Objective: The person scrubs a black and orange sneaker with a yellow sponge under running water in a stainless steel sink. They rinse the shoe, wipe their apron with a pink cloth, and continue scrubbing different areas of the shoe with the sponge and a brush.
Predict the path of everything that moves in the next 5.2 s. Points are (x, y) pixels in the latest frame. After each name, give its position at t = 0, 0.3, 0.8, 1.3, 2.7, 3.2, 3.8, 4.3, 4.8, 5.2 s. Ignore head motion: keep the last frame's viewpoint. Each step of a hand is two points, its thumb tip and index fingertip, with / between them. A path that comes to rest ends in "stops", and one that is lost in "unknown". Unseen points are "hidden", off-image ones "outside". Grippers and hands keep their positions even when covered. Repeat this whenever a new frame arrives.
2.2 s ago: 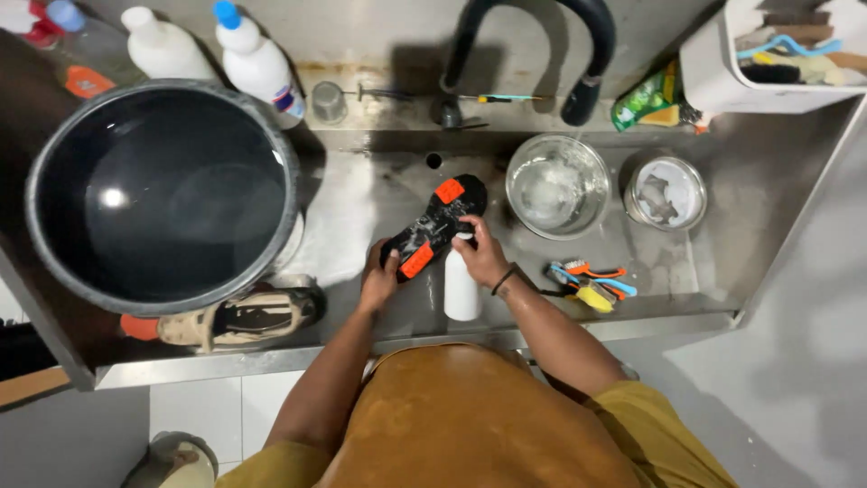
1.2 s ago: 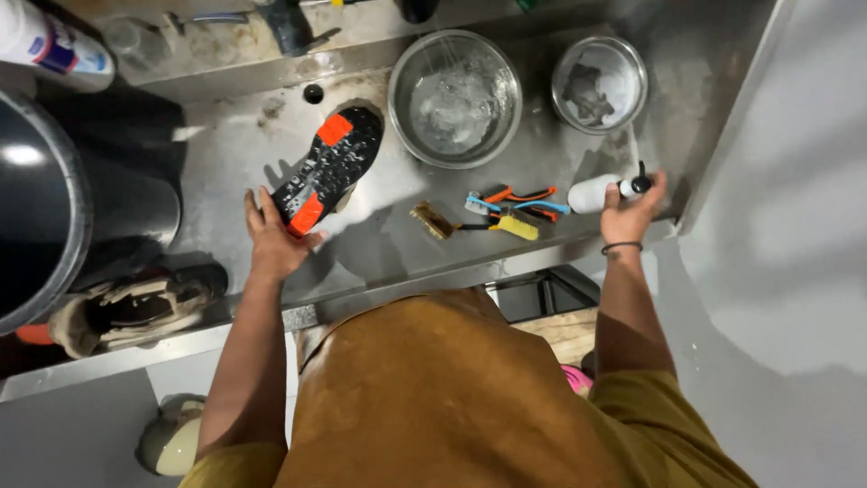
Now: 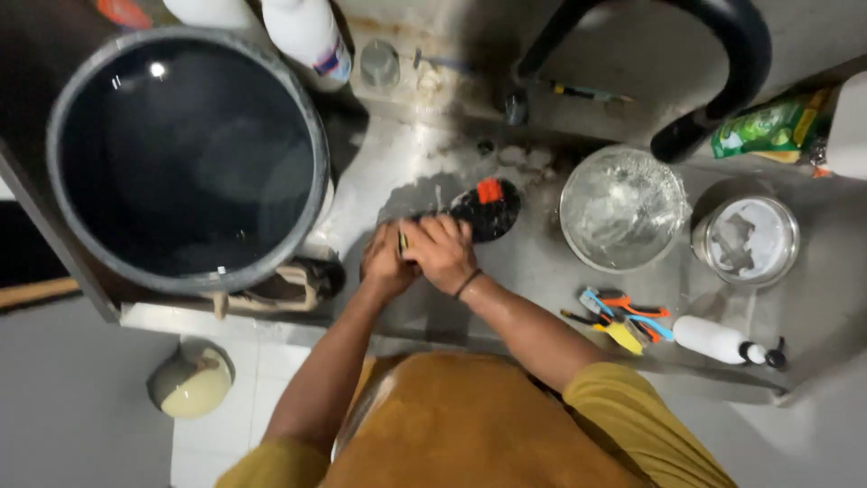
black and orange sneaker: (461, 218) (444, 226) (437, 230) (436, 225) (440, 235) (437, 240) (449, 223) (441, 227) (434, 216) (440, 218)
yellow wooden scrub brush: (408, 243) (424, 225) (448, 197) (458, 217) (490, 310) (491, 305) (519, 259) (529, 210) (472, 198) (492, 212)
left hand: (423, 263)/(400, 219) (400, 265)/(395, 234) (397, 268)/(402, 222) (388, 261)/(391, 218) (402, 274)/(398, 222) (404, 275)/(400, 225) (401, 271)/(398, 222) (395, 257)/(396, 216) stops
right hand: (433, 231)/(428, 221) (437, 220)/(441, 225) (449, 199)/(456, 199) (460, 220)/(465, 203) (487, 308)/(500, 295) (485, 306)/(498, 293) (520, 256)/(532, 248) (544, 209)/(544, 200) (472, 223)/(479, 204) (483, 219)/(487, 217)

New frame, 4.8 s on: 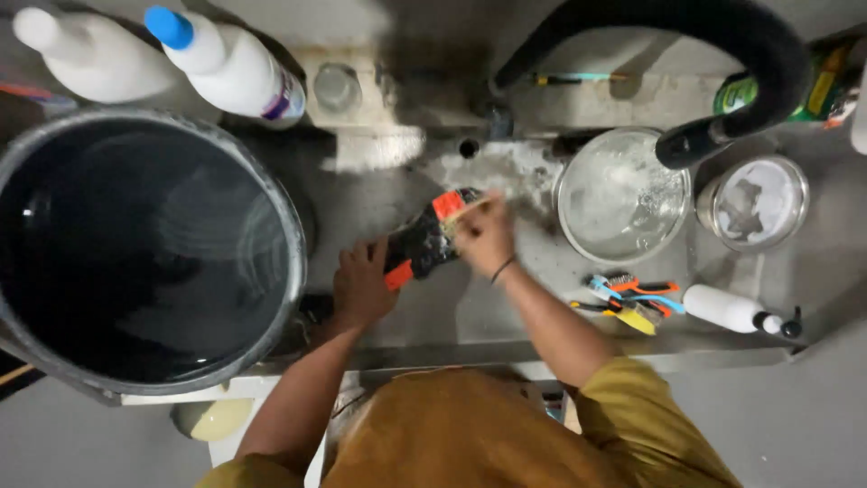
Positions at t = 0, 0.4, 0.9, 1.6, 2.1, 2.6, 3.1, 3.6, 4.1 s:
yellow wooden scrub brush: (465, 213) (489, 227) (486, 222) (477, 190) (479, 192) (459, 228) (460, 250) (461, 246) (607, 201)
left hand: (398, 296)/(384, 247) (397, 293)/(386, 243) (399, 292)/(389, 239) (402, 292)/(394, 245) (393, 285)/(394, 241) (423, 291)/(395, 238) (424, 288)/(406, 241) (423, 289)/(404, 231) (418, 282)/(375, 213)
right hand: (468, 234)/(472, 215) (480, 232)/(483, 228) (469, 236)/(481, 226) (463, 190)/(466, 191) (462, 202)/(465, 195) (476, 203)/(483, 196) (447, 263)/(462, 244) (451, 254)/(464, 238) (588, 201)/(601, 199)

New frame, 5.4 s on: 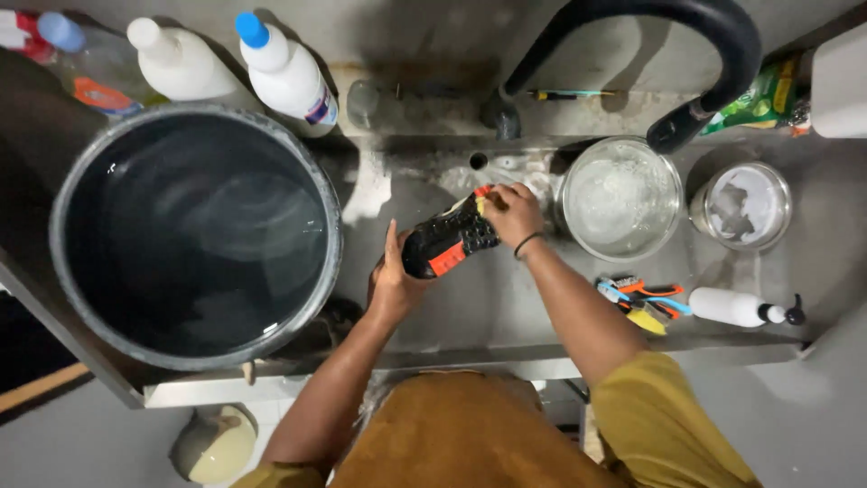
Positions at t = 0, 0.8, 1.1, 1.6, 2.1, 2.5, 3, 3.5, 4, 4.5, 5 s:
black and orange sneaker: (454, 236) (444, 233) (440, 234) (460, 227) (475, 229) (477, 229) (476, 238) (456, 224) (461, 221) (432, 215) (462, 224)
yellow wooden scrub brush: (485, 205) (453, 226) (461, 229) (595, 188) (446, 203) (446, 286) (460, 293) (605, 198) (459, 238) (478, 254) (489, 272)
pink cloth: (606, 427) (606, 427) (606, 427) (606, 427) (606, 427) (606, 427) (606, 427) (606, 427) (606, 427) (606, 427) outside
left hand: (434, 274)/(393, 217) (427, 272)/(387, 230) (419, 273)/(385, 231) (413, 246)/(404, 207) (423, 246)/(421, 227) (430, 244)/(425, 226) (421, 247)/(424, 226) (405, 263)/(403, 220) (417, 274)/(406, 225) (393, 260)/(372, 232) (419, 278)/(405, 231)
right hand: (471, 207)/(485, 194) (466, 220)/(466, 216) (487, 214)/(488, 218) (577, 214)/(587, 191) (438, 264)/(425, 247) (438, 298)/(430, 270) (465, 307)/(444, 274) (580, 214)/(611, 202) (453, 249)/(464, 231) (438, 290)/(450, 273) (618, 445)/(628, 444)

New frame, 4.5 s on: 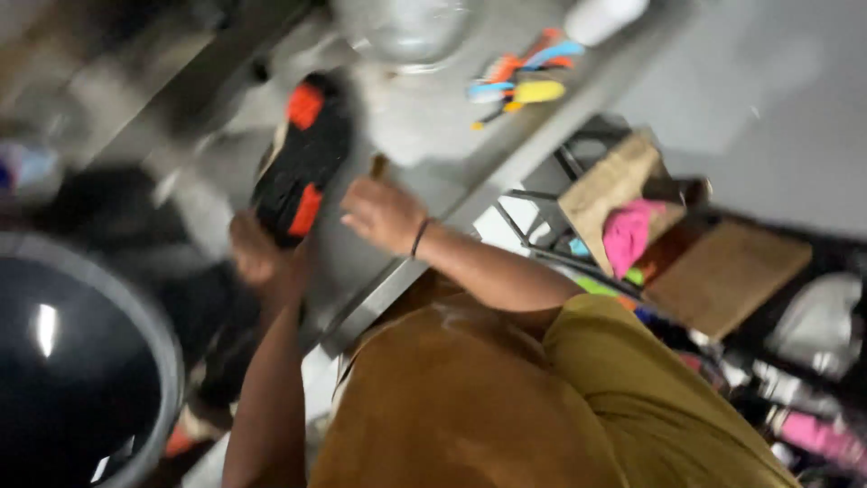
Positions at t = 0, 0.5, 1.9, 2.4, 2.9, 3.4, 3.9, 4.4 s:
black and orange sneaker: (301, 160) (342, 150) (332, 159) stops
yellow wooden scrub brush: (378, 168) (398, 180) stops
pink cloth: (629, 233) (655, 254) (319, 413) outside (435, 266) (381, 442) (493, 316) (664, 298)
left hand: (293, 224)/(250, 212) (334, 224)/(285, 191) (325, 385)/(322, 369) (221, 475)/(205, 463) (277, 424)/(285, 404) (301, 384)/(305, 366) (398, 297)/(396, 281) (421, 305)/(416, 284)
right hand: (355, 224)/(354, 202) (599, 248)/(607, 242) (340, 341)/(322, 317) (211, 447)/(189, 440) (466, 246)/(472, 238) (432, 390)/(446, 378) (467, 300)/(460, 307) (699, 312)/(709, 311)

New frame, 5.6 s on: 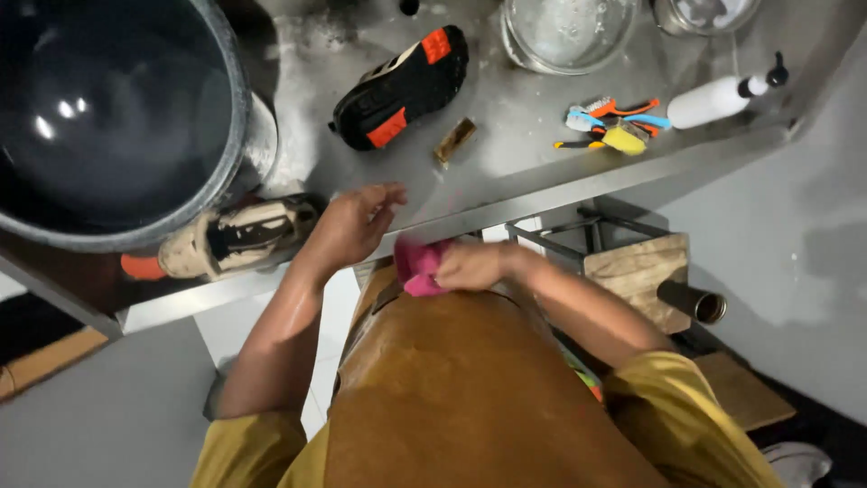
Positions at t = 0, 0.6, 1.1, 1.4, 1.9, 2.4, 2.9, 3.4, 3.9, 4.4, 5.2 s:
yellow wooden scrub brush: (455, 140) (455, 140) (455, 140) (455, 140) (455, 140) (455, 140) (455, 140) (455, 140) (455, 140) (453, 147) (417, 43)
pink cloth: (421, 266) (393, 258) (651, 155) (680, 178) (650, 205) (702, 130) (678, 253) (652, 312) (634, 280) stops
left hand: (393, 211)/(404, 196) (417, 201)/(431, 187) (382, 206)/(383, 193) (458, 186)/(464, 171) (747, 197)/(733, 211) (790, 205)/(789, 158) (723, 283)/(761, 267) (722, 230)/(746, 213) (393, 169)/(384, 148) (377, 149)/(329, 97) (357, 143)/(351, 104)
right hand: (449, 273)/(437, 273) (404, 268)/(411, 270) (674, 167)/(677, 154) (716, 167)/(709, 174) outside (812, 184)/(829, 167) (784, 300)/(795, 288) (677, 327)/(694, 318) (584, 192)/(578, 180) (438, 158)/(449, 127) (413, 58)/(420, 33)

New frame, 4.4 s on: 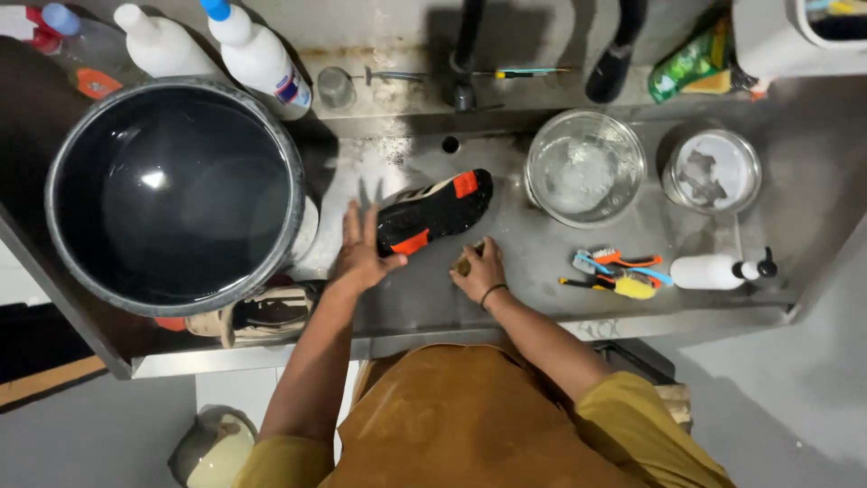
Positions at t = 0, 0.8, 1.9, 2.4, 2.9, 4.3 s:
black and orange sneaker: (433, 213) (427, 210) (419, 210) (413, 197) (422, 201) (422, 198)
yellow wooden scrub brush: (469, 259) (454, 171) (447, 207) (581, 174) (451, 164) (523, 177)
left hand: (400, 253)/(370, 204) (385, 241)/(387, 210) (376, 235)/(374, 204) (385, 229)/(351, 189) (401, 228)/(382, 190) (409, 223)/(412, 157)
right hand: (452, 268)/(468, 243) (447, 185)/(457, 167) (445, 209)/(455, 189) (569, 164)/(591, 154) (433, 173)/(444, 158) (521, 195)/(521, 173)

